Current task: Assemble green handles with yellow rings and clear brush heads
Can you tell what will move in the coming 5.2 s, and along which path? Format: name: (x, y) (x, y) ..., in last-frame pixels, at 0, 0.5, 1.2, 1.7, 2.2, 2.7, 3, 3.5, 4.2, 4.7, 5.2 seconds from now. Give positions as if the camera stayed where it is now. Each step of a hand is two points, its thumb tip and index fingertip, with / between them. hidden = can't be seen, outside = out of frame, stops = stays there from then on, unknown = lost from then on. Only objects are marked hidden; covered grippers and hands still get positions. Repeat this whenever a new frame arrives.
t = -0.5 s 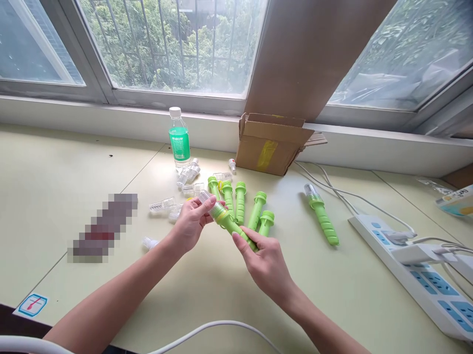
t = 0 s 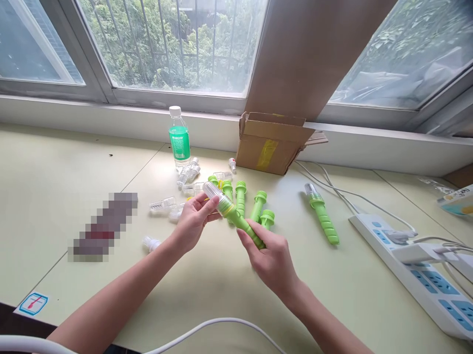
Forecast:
green handle with clear head: (234, 216) (229, 220) (222, 225) (265, 203) (285, 205) (294, 207) (303, 214) stops
left hand: (219, 197)/(223, 194) (211, 193)/(221, 199) (198, 195)/(214, 200) (198, 193)/(214, 201) (208, 194)/(218, 203) (201, 193)/(214, 201) (200, 192)/(215, 200) (211, 200)/(227, 213) stops
right hand: (241, 234)/(238, 235) (237, 235)/(233, 246) (232, 242)/(225, 245) (261, 219)/(257, 217) (286, 213)/(288, 203) (295, 214)/(296, 206) (276, 213)/(276, 199) (206, 281)/(193, 270) (206, 284)/(196, 277) (206, 283)/(195, 278) (205, 286)/(192, 279)

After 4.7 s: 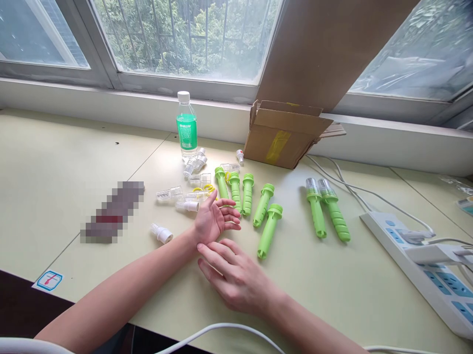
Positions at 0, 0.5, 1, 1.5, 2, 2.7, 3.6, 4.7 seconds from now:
left hand: (219, 192)/(234, 204) (220, 192)/(235, 204) (222, 193)/(236, 205) (224, 192)/(236, 205) (229, 195)/(238, 208) (248, 225)/(243, 233) (251, 239)/(254, 228) (232, 225)/(247, 223)
right hand: (212, 271)/(202, 266) (211, 274)/(198, 267) (210, 274)/(199, 267) (214, 273)/(208, 272) (214, 272)/(209, 272) (217, 276)/(213, 274) (253, 238)/(244, 225) (271, 220)/(273, 203)

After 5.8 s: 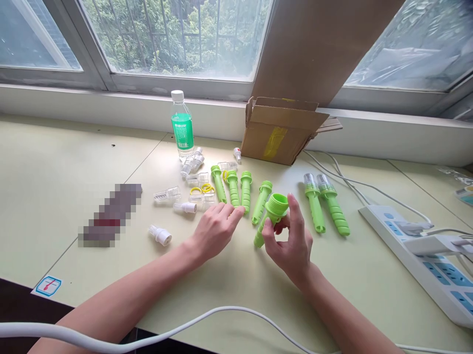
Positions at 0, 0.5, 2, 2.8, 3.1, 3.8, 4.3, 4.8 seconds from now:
green handle without head: (269, 219) (267, 220) (265, 220) (255, 218) (254, 220) (247, 219) stops
yellow ring: hidden hidden hidden (241, 215) (229, 198) (229, 201) stops
left hand: (233, 216)/(241, 213) (237, 216)/(239, 210) (236, 224)/(230, 229) (240, 220)/(237, 221) (231, 203)/(230, 199) (231, 200)/(229, 199) (240, 210)/(236, 200) (242, 209)/(229, 201)
right hand: (269, 222)/(288, 196) (266, 224)/(286, 199) (264, 224)/(284, 200) (254, 228)/(269, 202) (253, 229)/(257, 203) (250, 227)/(246, 206) stops

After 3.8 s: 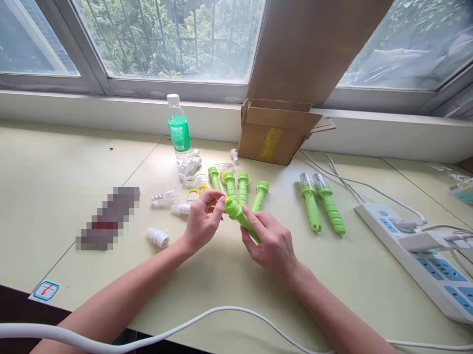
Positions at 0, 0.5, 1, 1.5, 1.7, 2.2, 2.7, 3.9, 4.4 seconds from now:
yellow ring: (225, 202) (223, 205) (225, 203) (225, 204) (225, 204) (227, 204) (229, 206) (232, 209) (232, 209)
left hand: (227, 201)/(225, 200) (235, 211)/(232, 201) (237, 210)/(226, 202) (237, 209)/(226, 206) (237, 209)/(225, 208) (238, 210)/(229, 204) (238, 212)/(229, 206) (240, 217)/(228, 215) (238, 216)/(232, 212)

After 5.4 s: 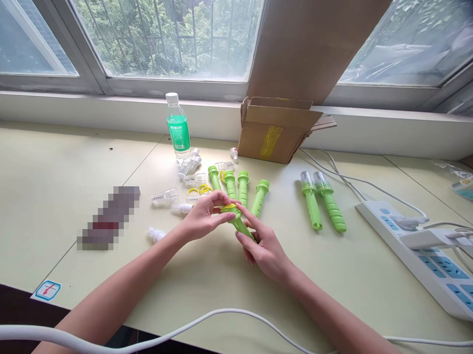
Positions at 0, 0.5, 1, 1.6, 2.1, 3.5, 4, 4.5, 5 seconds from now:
green handle without head: (242, 227) (242, 227) (243, 231) (247, 235) (249, 237) (248, 240) (248, 239) (248, 238) (252, 239)
right hand: (239, 234)/(236, 205) (239, 232)/(236, 204) (240, 231)/(238, 204) (240, 230)/(237, 205) (242, 229)/(237, 204) (242, 229)/(236, 207) (239, 228)/(235, 206) (237, 231)/(236, 207) (243, 227)/(240, 216)

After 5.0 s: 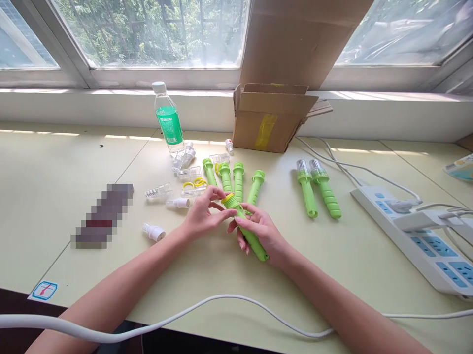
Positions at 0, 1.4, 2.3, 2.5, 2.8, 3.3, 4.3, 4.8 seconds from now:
right hand: (237, 218)/(235, 208) (235, 220)/(235, 208) (238, 212)/(229, 219) (240, 211)/(232, 219) (238, 219)/(236, 213) (239, 213)/(232, 222) stops

